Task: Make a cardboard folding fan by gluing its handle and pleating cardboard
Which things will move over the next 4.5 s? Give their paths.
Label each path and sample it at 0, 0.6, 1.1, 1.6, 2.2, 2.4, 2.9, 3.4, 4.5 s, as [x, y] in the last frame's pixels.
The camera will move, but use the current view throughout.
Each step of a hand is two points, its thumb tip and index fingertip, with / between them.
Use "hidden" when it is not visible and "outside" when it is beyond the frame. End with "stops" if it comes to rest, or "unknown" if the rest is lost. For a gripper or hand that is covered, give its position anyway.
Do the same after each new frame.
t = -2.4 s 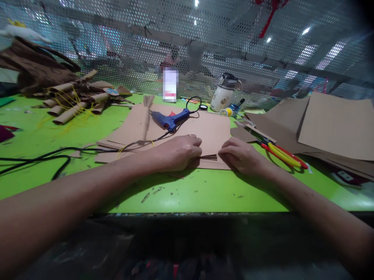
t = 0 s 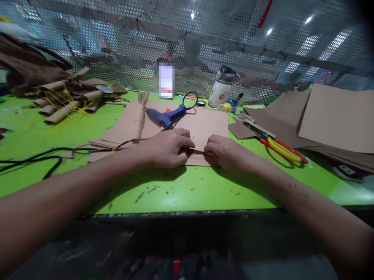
pleated brown cardboard strip: [198, 152] [199, 153] [198, 153] [198, 154] [198, 154] [195, 149] [196, 145] [200, 146] [195, 134]
left hand: [188, 153]/[192, 154] [198, 154]/[192, 156] [192, 155]/[190, 159] [189, 156]/[189, 159] [189, 156]/[187, 158] [183, 146]/[183, 148] [189, 146]/[198, 134] [193, 140]/[191, 146] [180, 134]/[198, 127]
right hand: [208, 154]/[209, 158] [205, 155]/[206, 157] [207, 154]/[207, 158] [206, 156]/[207, 159] [208, 157]/[209, 160] [211, 153]/[210, 157] [207, 148]/[208, 154] [212, 134]/[201, 141] [215, 132]/[213, 135]

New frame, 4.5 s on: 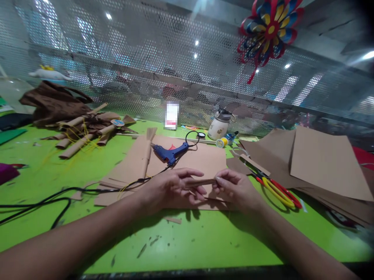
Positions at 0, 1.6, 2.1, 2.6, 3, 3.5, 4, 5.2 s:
pleated brown cardboard strip: [200, 183] [191, 175] [191, 178] [187, 173] [186, 169] [181, 159] [182, 161] [183, 162]
scissors with yellow and red handles: [266, 182] [266, 182] [266, 180] [272, 185] [280, 191] [238, 205] [229, 208] [231, 211]
left hand: [189, 187]/[203, 178] [193, 176]/[197, 173] [192, 180]/[194, 176] [191, 172]/[191, 173] [189, 168]/[190, 169] [181, 158]/[185, 157] [185, 162]/[186, 160] [184, 163]/[188, 163]
right hand: [217, 180]/[216, 181] [266, 181]/[265, 183] [280, 192]/[266, 178] unknown

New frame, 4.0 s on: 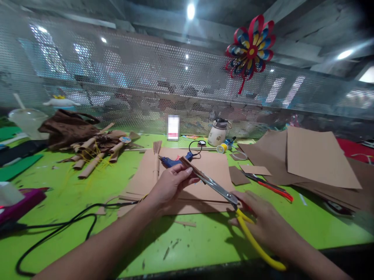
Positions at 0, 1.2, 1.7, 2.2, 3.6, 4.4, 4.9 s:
pleated brown cardboard strip: [193, 169] [194, 170] [194, 171] [195, 172] [196, 173] stops
scissors with yellow and red handles: [237, 207] [239, 210] [239, 210] [235, 209] [229, 209] [227, 207] [226, 207]
left hand: [196, 170]/[196, 168] [194, 171]/[197, 170] [194, 171]/[198, 171] [198, 174]/[201, 173] [198, 175]/[201, 176] stops
right hand: [234, 218]/[229, 195] [235, 219]/[232, 196] [235, 221]/[232, 199] [231, 220]/[230, 197] [228, 216]/[226, 195] [227, 214]/[225, 193] [226, 213]/[224, 194]

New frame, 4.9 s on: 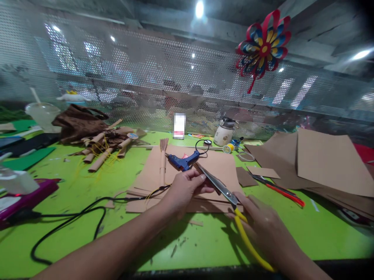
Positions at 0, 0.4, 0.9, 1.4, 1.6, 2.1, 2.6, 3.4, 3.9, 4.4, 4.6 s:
right hand: [234, 213]/[232, 194] [233, 214]/[231, 195] [229, 214]/[229, 195] [229, 209]/[227, 192] [229, 211]/[228, 193] [228, 212]/[227, 194] stops

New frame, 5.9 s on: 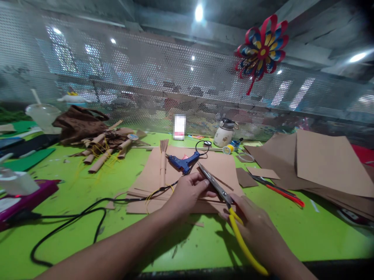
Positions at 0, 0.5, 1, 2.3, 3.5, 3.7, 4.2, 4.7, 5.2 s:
pleated brown cardboard strip: [206, 178] [206, 179] [211, 186] [214, 184] [222, 182] [222, 179] [221, 180] stops
scissors with yellow and red handles: [231, 207] [230, 208] [249, 182] [260, 183] stops
left hand: [215, 180]/[214, 182] [216, 181]/[216, 182] [211, 181]/[216, 178] [217, 189]/[214, 196] [214, 182]/[215, 190] [215, 184]/[214, 190] [215, 184]/[215, 189] [217, 186]/[217, 192] [217, 187]/[215, 197]
right hand: [227, 213]/[225, 198] [227, 213]/[225, 201] [248, 185]/[249, 179] [213, 173]/[217, 182] [225, 175]/[224, 175] [224, 174]/[220, 175] [219, 180]/[217, 184] stops

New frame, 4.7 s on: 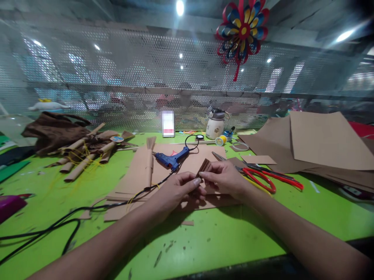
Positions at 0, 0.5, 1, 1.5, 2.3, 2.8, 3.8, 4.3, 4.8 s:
pleated brown cardboard strip: [201, 171] [200, 173] [203, 177] [204, 162] [203, 170] stops
small brown cardboard square: hidden hidden hidden hidden [243, 158] [217, 163] [205, 181] [205, 193] [204, 198]
left hand: [202, 179]/[204, 185] [202, 181]/[202, 192] [204, 182]/[204, 190] [198, 172]/[194, 170] [202, 196]/[204, 201] [201, 181]/[204, 180] [195, 175]/[193, 177] [194, 181]/[195, 186] [193, 184]/[196, 185]
right hand: [200, 174]/[205, 181] [200, 174]/[203, 178] [203, 167]/[209, 173] [214, 151]/[215, 161] [233, 156]/[235, 154] [222, 153]/[221, 155] [212, 174]/[216, 175] [210, 179]/[212, 183] [208, 184]/[208, 187]

